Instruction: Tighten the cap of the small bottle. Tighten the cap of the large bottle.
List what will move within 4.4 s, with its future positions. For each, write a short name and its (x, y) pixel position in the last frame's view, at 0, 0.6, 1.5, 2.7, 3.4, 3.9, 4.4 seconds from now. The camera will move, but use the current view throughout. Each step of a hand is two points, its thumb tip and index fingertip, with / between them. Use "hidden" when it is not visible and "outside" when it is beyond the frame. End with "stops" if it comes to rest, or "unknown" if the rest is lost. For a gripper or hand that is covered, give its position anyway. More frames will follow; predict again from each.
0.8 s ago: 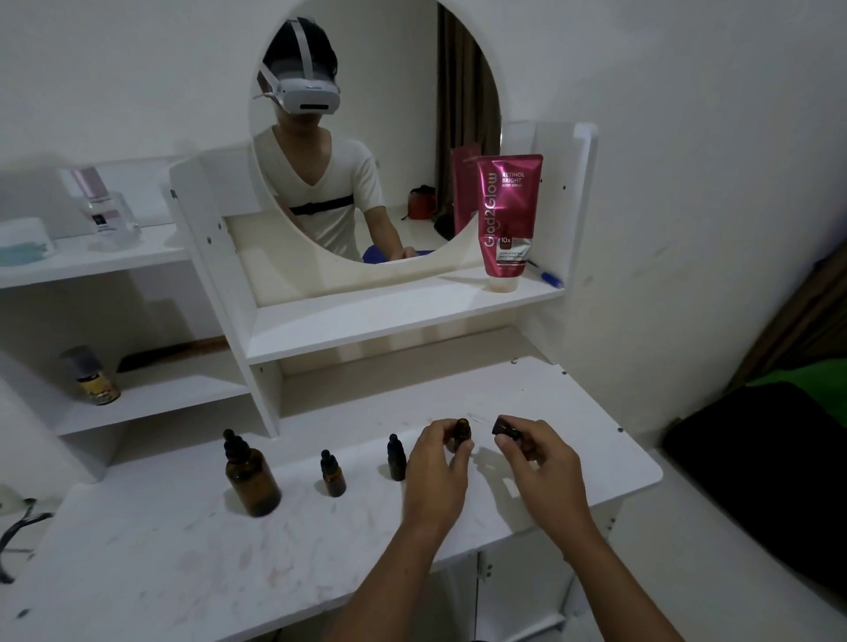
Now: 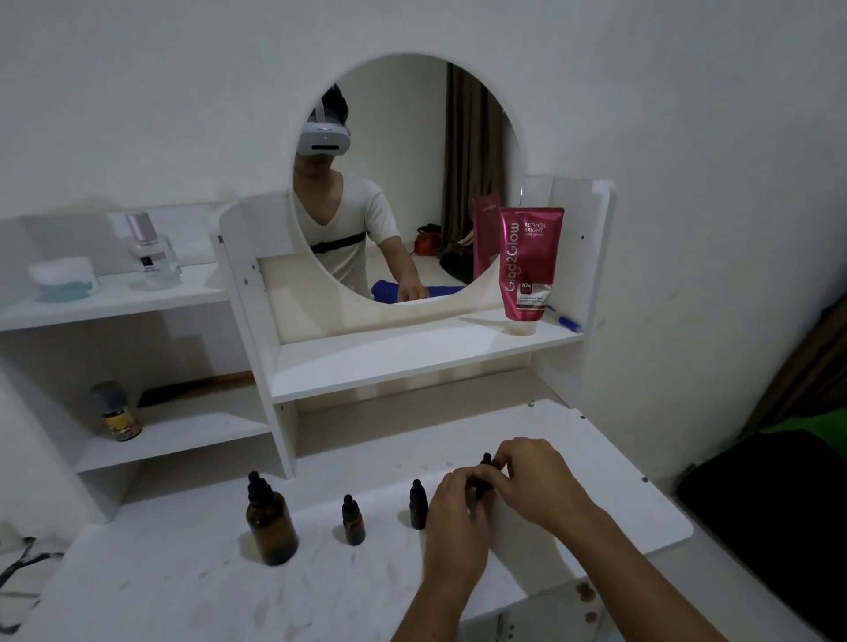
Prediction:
left hand: (485, 490)/(493, 478) (482, 489)/(491, 475) (481, 490)/(489, 481) (479, 492)/(485, 485) (417, 606)/(415, 578) (253, 580)/(220, 547) (271, 535)/(253, 509)
right hand: (476, 461)/(490, 465) (477, 470)/(473, 458) (472, 469)/(491, 472) (476, 474)/(482, 476) (395, 510)/(389, 496) (272, 600)/(293, 546) (272, 563)/(270, 528)

